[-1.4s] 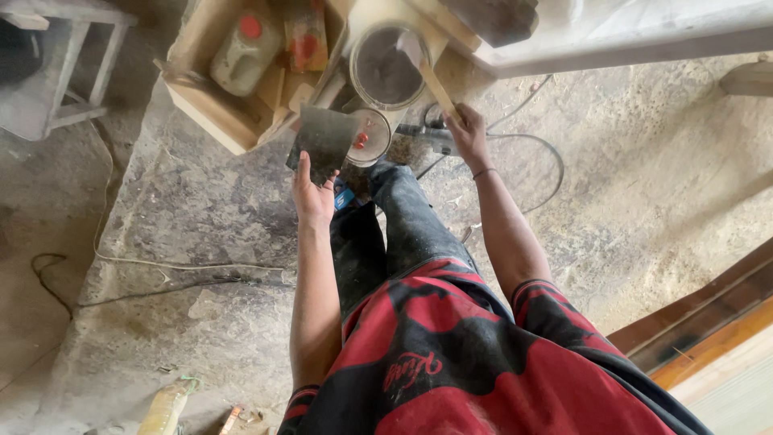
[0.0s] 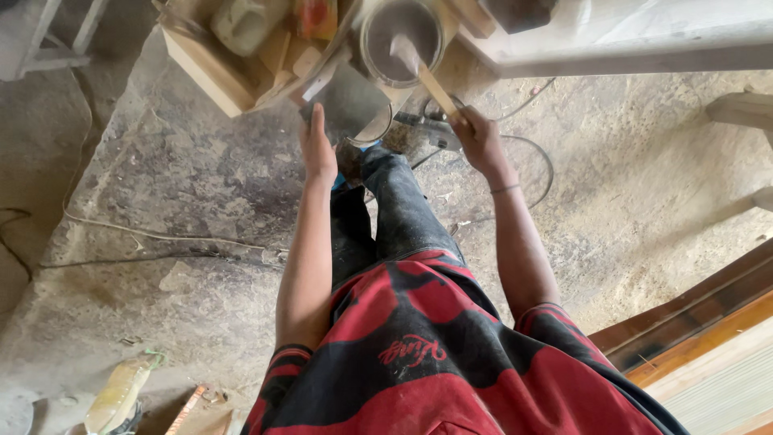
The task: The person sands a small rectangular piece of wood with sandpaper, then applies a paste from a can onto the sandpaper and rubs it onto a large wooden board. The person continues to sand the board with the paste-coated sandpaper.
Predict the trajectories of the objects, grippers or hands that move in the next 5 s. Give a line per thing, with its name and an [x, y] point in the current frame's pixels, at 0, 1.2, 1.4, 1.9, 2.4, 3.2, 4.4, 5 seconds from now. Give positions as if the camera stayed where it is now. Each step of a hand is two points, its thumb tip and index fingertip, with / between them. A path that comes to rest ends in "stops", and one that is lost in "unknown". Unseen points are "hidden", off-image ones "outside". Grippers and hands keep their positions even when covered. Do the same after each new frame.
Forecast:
large dark metal mixing plate: [350, 103] [339, 100] [338, 95] [331, 73] [305, 101] [221, 157] [265, 224] [261, 229]
small dark metal scraper: hidden hidden hidden hidden hidden [398, 155] [369, 137] [367, 136]
long wooden stick: [431, 83] [423, 98] [430, 93] [424, 96] [480, 73] [470, 75] stops
left hand: [318, 108]/[313, 106] [305, 106]/[320, 121] [302, 101]/[317, 112] [313, 92]/[325, 95] [295, 123]/[277, 109] [194, 183]/[189, 165] [228, 228]/[246, 203] [223, 234]/[243, 211]
right hand: [452, 121]/[449, 123] [448, 119]/[446, 97] [448, 111]/[451, 90] [463, 117]/[454, 138] [418, 73]/[416, 69] [415, 162]/[412, 147] [373, 142]/[368, 129] [369, 140]/[363, 130]

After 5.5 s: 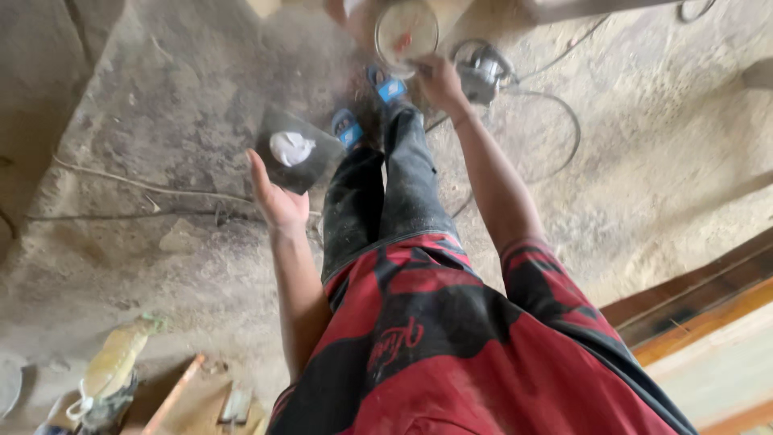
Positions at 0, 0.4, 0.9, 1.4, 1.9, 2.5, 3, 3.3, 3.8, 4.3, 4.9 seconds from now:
large dark metal mixing plate: [296, 150] [383, 178] [608, 304] [740, 390] outside outside outside outside outside outside outside
small dark metal scraper: [419, 66] [504, 219] [697, 407] outside outside outside outside outside outside outside outside
left hand: [249, 161]/[269, 132] [338, 177]/[364, 153] [614, 292]/[614, 275] [767, 383]/[740, 373] outside outside outside outside outside outside/[754, 426] outside
right hand: [415, 73]/[405, 62] [501, 238]/[490, 213] [644, 412]/[677, 407] outside outside outside outside outside outside outside outside

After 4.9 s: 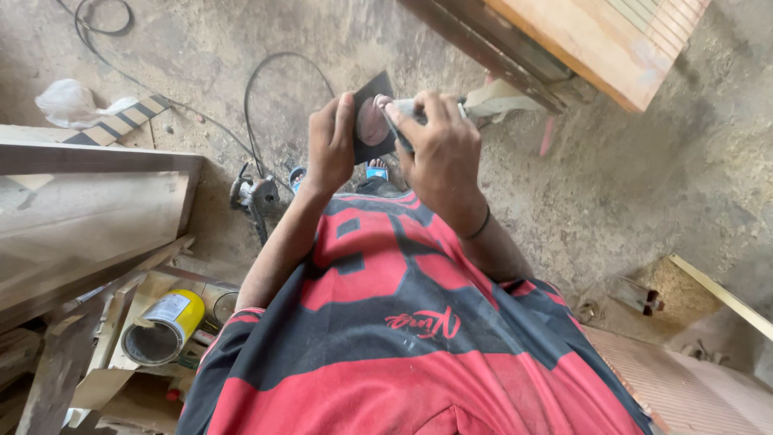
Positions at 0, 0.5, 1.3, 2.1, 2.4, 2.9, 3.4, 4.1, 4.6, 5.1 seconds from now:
large dark metal mixing plate: [372, 118] [374, 119] [365, 118] [375, 127] [379, 129] [378, 132] [377, 124] [388, 131] stops
small dark metal scraper: [402, 117] [401, 122] [397, 119] [412, 129] [415, 129] [406, 137] [404, 149] [406, 141] [420, 127] [422, 133]
left hand: [345, 97]/[360, 106] [348, 96]/[364, 107] [337, 94]/[355, 106] [348, 105]/[364, 112] [351, 107]/[366, 115] [353, 109]/[367, 117] [356, 105]/[369, 114] [360, 107]/[373, 121] [363, 106]/[375, 120] [366, 107]/[379, 118]
right hand: [391, 154]/[379, 123] [392, 151]/[383, 121] [389, 152]/[378, 126] [402, 158]/[394, 131] [402, 158]/[396, 132] [397, 157]/[390, 130] [401, 163]/[392, 134] [404, 165]/[392, 135] [409, 156]/[401, 130] [411, 157]/[403, 132]

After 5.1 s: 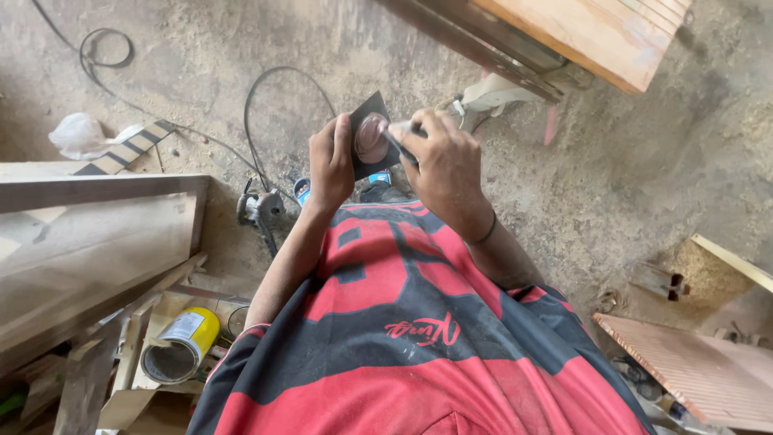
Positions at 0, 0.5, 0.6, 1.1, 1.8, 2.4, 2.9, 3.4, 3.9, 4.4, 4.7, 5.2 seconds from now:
large dark metal mixing plate: [371, 135] [377, 129] [378, 130] [371, 124] [377, 106] [331, 12] [414, 119] [397, 135] [380, 139] [331, 111] [363, 152] [378, 164]
small dark metal scraper: [401, 134] [414, 126] [414, 126] [398, 124] [389, 146] [422, 131] [503, 127] [453, 143] [436, 129] [420, 124] [458, 135] [458, 141]
left hand: [346, 111]/[362, 121] [355, 107]/[372, 101] [357, 109]/[373, 101] [355, 103]/[371, 105] [362, 83]/[377, 90] [261, 10]/outside [360, 94]/[397, 90] [362, 137]/[366, 117] [347, 150]/[333, 128] [276, 95]/[311, 75] [339, 117]/[359, 121] [358, 124]/[373, 133]
right hand: [392, 159]/[382, 134] [415, 140]/[398, 112] [415, 138]/[397, 108] [386, 154]/[374, 122] [383, 172]/[366, 147] [442, 130]/[431, 108] [545, 174]/[529, 124] [462, 209]/[436, 171] [437, 170]/[419, 133] [432, 124]/[422, 116] [446, 116]/[469, 114] [435, 130]/[460, 121]

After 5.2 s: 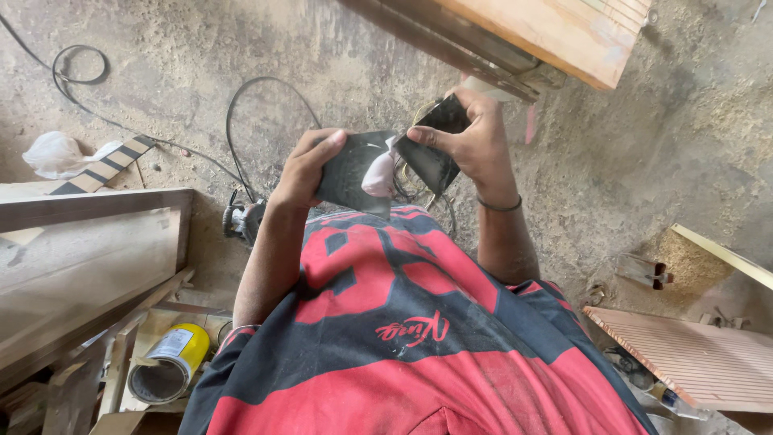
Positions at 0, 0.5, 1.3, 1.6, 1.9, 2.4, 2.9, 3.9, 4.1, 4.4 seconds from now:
large dark metal mixing plate: [358, 170] [394, 98] outside outside outside outside outside outside outside outside
small dark metal scraper: [432, 143] [512, 112] outside outside outside outside outside [576, 3] [576, 8] [586, 12]
left hand: [334, 133]/[351, 141] [356, 74]/[381, 69] outside outside outside outside outside outside outside outside
right hand: [410, 134]/[433, 123] [514, 115]/[520, 103] [549, 11]/outside outside outside outside outside [569, 15]/outside [576, 16]/outside [581, 19]/outside

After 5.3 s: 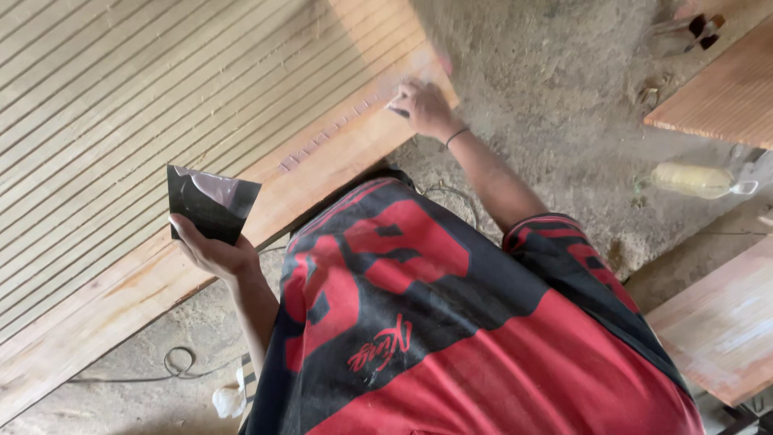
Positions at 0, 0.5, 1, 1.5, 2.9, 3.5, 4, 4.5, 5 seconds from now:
large dark metal mixing plate: [210, 204] [197, 239] [186, 241] [249, 166] [172, 145] [171, 193] [227, 141] [233, 131] [200, 113]
small dark metal scraper: [400, 103] [322, 142] [266, 175] [269, 223] [397, 86] [340, 120] [300, 147] [288, 154] [325, 132]
left hand: [171, 221]/[180, 200] [157, 259]/[168, 239] [147, 261]/[157, 234] [204, 175]/[225, 154] [126, 170]/[148, 145] [128, 204]/[148, 191] [181, 141]/[202, 126] [189, 127]/[208, 114] [156, 122]/[167, 101]
right hand: [405, 103]/[394, 99] [324, 150]/[320, 136] [273, 178]/[257, 162] [289, 229]/[252, 227] [400, 86]/[394, 78] [332, 133]/[342, 111] [310, 159]/[288, 137] [302, 173]/[271, 151] [338, 143]/[318, 130]

